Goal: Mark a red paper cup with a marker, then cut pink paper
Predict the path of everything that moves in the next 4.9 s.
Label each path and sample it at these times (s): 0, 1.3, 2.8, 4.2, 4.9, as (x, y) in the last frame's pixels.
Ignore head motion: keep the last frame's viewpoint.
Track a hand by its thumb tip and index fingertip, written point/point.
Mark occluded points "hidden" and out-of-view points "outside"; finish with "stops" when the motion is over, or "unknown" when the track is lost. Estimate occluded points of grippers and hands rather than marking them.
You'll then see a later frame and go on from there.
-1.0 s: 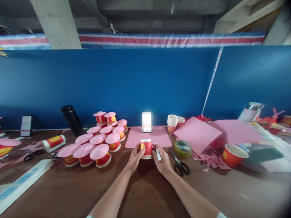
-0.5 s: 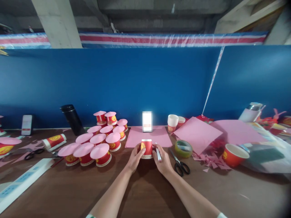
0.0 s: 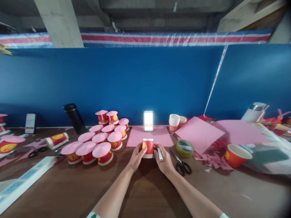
red paper cup: (148, 148) (141, 144) (146, 147) (147, 149) (148, 150)
left hand: (146, 148)/(147, 142) (138, 144)/(140, 145) (140, 143)/(144, 141) (143, 144)/(146, 142) (143, 146)/(145, 144)
right hand: (156, 151)/(154, 145) (155, 154)/(153, 146) (156, 158)/(153, 153) (157, 155)/(154, 154) (160, 152)/(158, 151)

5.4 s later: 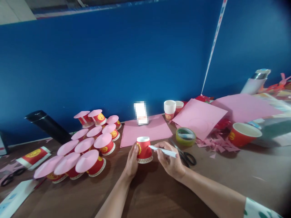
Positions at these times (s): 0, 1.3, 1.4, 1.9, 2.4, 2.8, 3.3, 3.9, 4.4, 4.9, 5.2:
white marker pen: (163, 151) (164, 150) (164, 150) (164, 149) (166, 148) (162, 157) (160, 157) stops
right hand: (158, 150)/(156, 149) (159, 150)/(157, 149) (160, 149)/(157, 148) (160, 149)/(157, 149) (161, 147)/(159, 146) (157, 155)/(153, 153) stops

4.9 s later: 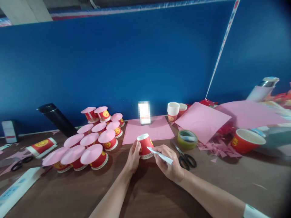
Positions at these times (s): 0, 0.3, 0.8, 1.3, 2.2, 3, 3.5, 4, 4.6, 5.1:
left hand: (140, 142)/(144, 141) (140, 143)/(143, 142) (140, 143)/(144, 141) (139, 142)/(144, 142) (139, 142)/(144, 143) (139, 143)/(143, 140) (138, 143)/(141, 142) (138, 145)/(137, 139) (142, 145)/(142, 139) (143, 145)/(145, 139)

